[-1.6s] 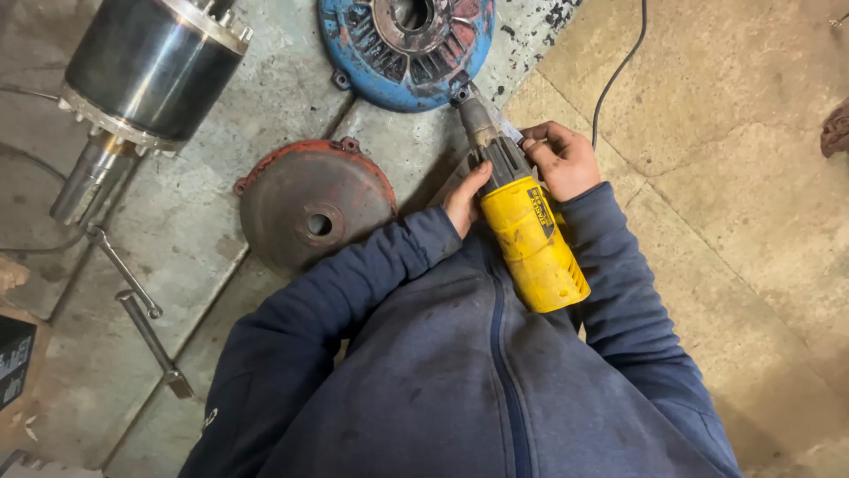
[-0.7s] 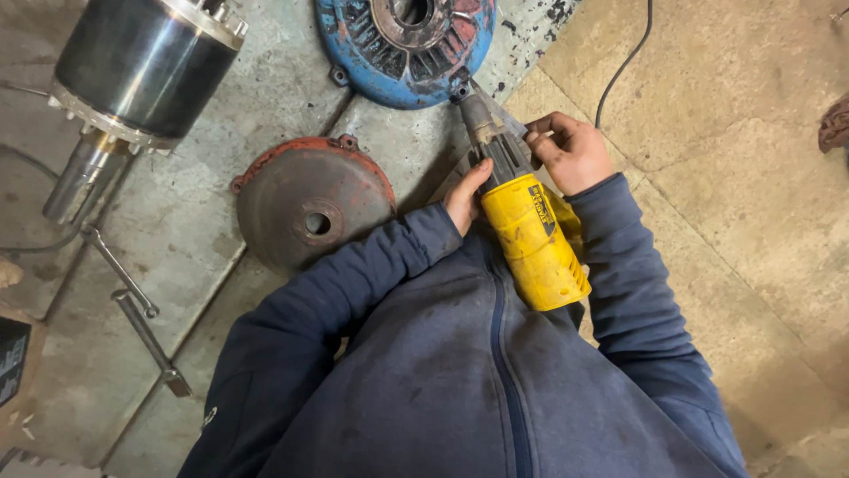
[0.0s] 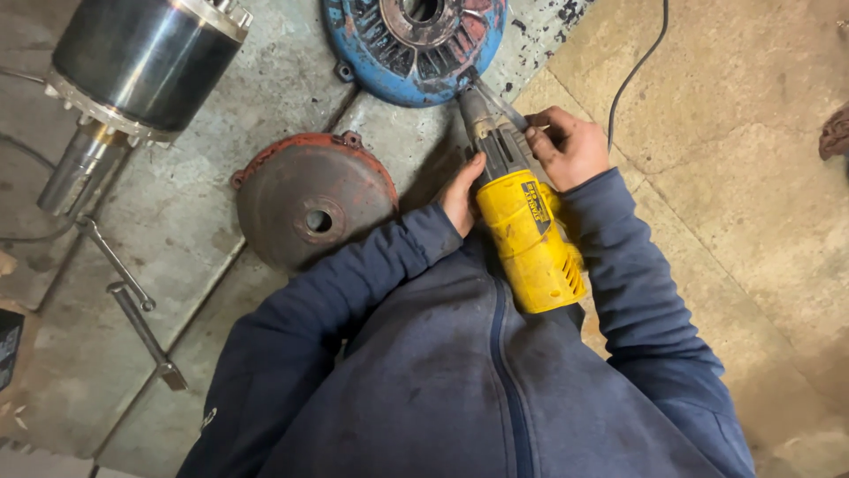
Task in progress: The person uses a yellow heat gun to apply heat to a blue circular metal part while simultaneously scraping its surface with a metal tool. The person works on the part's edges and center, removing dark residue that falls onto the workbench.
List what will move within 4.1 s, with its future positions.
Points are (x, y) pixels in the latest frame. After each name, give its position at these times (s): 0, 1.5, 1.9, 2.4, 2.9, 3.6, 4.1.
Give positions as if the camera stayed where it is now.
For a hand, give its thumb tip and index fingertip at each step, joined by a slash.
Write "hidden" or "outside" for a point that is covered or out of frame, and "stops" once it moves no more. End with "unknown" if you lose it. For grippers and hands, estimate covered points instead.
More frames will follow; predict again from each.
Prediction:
metal scraping knife: (519, 121) (520, 127) (504, 134) (486, 132) (511, 132) stops
left hand: (479, 156)/(505, 155) (467, 157)/(501, 161) (468, 162)/(492, 159) (470, 162)/(492, 162) (467, 161)/(497, 161) (466, 161)/(493, 162) (459, 162)/(486, 161)
right hand: (530, 134)/(531, 127) (535, 141)/(536, 136) (515, 147)/(510, 140) (498, 145)/(486, 139) (524, 142)/(517, 135) (525, 139)/(505, 139) (526, 145)/(511, 149)

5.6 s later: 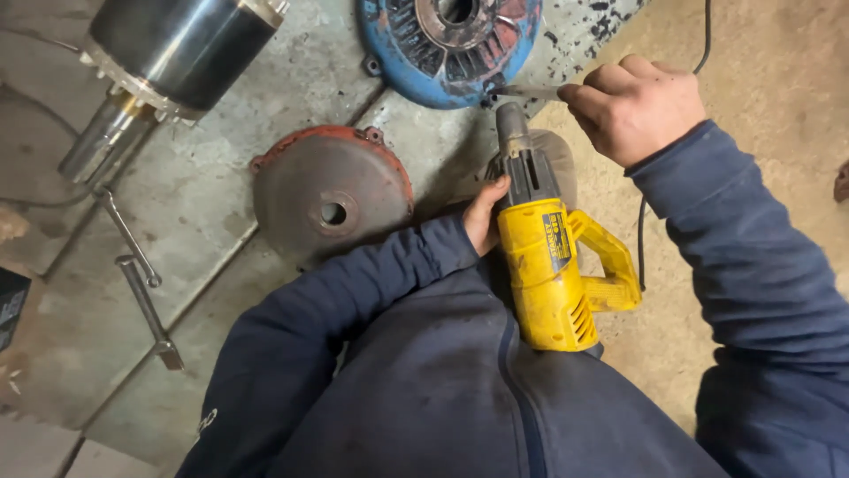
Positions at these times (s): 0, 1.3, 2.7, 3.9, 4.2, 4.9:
yellow heat gun: (537, 247) (540, 247) (494, 238) (519, 248) (525, 248) (549, 239)
metal scraping knife: (552, 93) (537, 82) (583, 99) (624, 158) (622, 163) (679, 118)
left hand: (503, 174)/(551, 187) (505, 177)/(548, 186) (425, 179)/(509, 186) (456, 196)/(516, 189) (470, 194)/(527, 192) (504, 177)/(567, 194)
right hand: (577, 100)/(572, 96) (564, 93)/(561, 86) (614, 102)/(623, 100) (634, 186)/(634, 164) (626, 189)/(633, 165) (666, 144)/(683, 119)

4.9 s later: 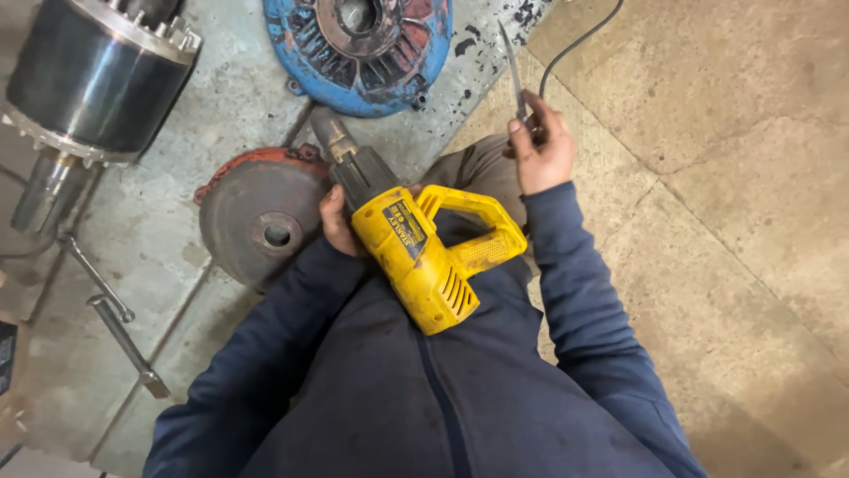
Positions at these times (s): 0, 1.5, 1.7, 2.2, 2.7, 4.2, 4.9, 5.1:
metal scraping knife: (519, 96) (411, 96) (410, 98) (415, 89) (431, 93) (420, 118) (429, 117) (422, 124)
left hand: (330, 184)/(419, 189) (365, 156)/(413, 168) (379, 157)/(419, 166) (358, 152)/(422, 173) (356, 155)/(424, 184) (352, 158)/(425, 199) (348, 159)/(419, 195) (349, 159)/(418, 195)
right hand: (513, 124)/(525, 95) (426, 134)/(411, 98) (426, 138)/(409, 100) (430, 124)/(417, 90) (448, 124)/(438, 94) (436, 160)/(424, 124) (445, 149)/(430, 117) (442, 159)/(427, 128)

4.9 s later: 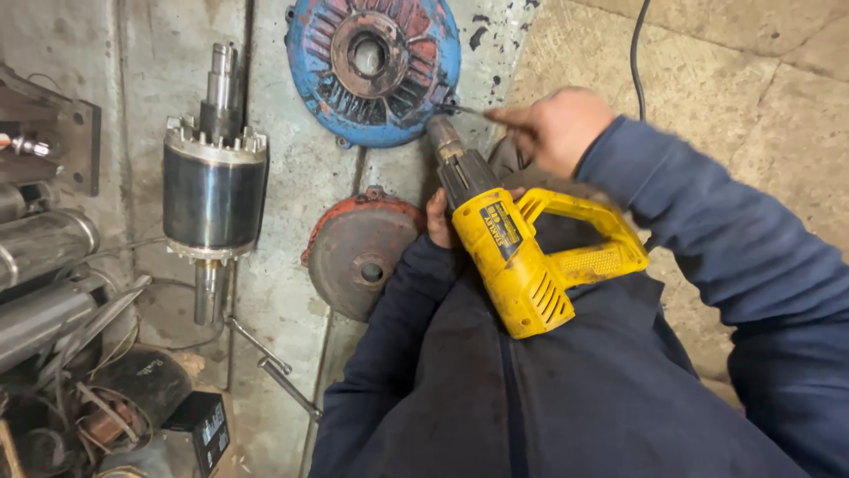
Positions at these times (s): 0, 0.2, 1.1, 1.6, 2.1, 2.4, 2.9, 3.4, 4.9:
left hand: (430, 185)/(510, 185) (431, 185)/(509, 185) (430, 189)/(506, 188) (431, 187)/(507, 186) (439, 187)/(508, 184) (443, 189)/(505, 186) (447, 186)/(487, 174) (438, 183)/(501, 174) (433, 188)/(504, 179)
right hand: (515, 137)/(487, 113) (517, 145)/(490, 121) (516, 130)/(491, 105) (514, 119)/(494, 95) (512, 134)/(496, 104) (508, 135)/(501, 104) (488, 138)/(494, 150) (504, 126)/(505, 156) (504, 116)/(512, 128)

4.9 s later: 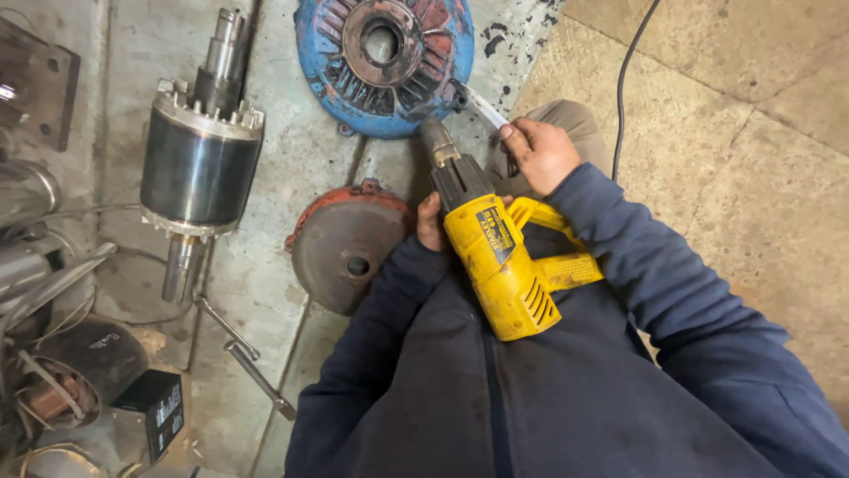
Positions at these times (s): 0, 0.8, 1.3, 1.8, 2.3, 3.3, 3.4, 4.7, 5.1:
metal scraping knife: (496, 119) (499, 115) (488, 121) (494, 114) (479, 112) (481, 102) (481, 102) (479, 66) (490, 93)
right hand: (503, 130)/(509, 143) (504, 126)/(515, 136) (499, 129)/(501, 149) (505, 121)/(507, 148) (489, 120)/(502, 133) (487, 115)/(520, 118) (485, 114)/(516, 120) (488, 56)/(498, 45) (489, 116)/(502, 105)

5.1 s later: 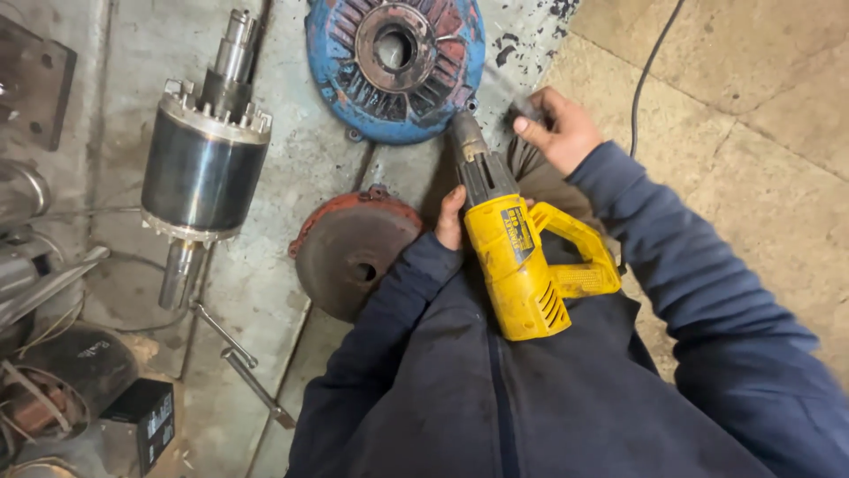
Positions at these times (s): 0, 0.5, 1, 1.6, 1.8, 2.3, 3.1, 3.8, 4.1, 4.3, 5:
metal scraping knife: (519, 100) (506, 88) (500, 83) (496, 83) (494, 77) (496, 50) (505, 85) (501, 86) (504, 66) (513, 54) (495, 87)
right hand: (517, 122)/(529, 112) (510, 94)/(524, 95) (509, 85)/(516, 87) (501, 92)/(500, 61) (500, 85)/(499, 54) (502, 55)/(504, 21) (509, 96)/(511, 61) (508, 101)/(508, 69) (513, 82)/(513, 47) (522, 70)/(529, 35) (504, 99)/(521, 92)

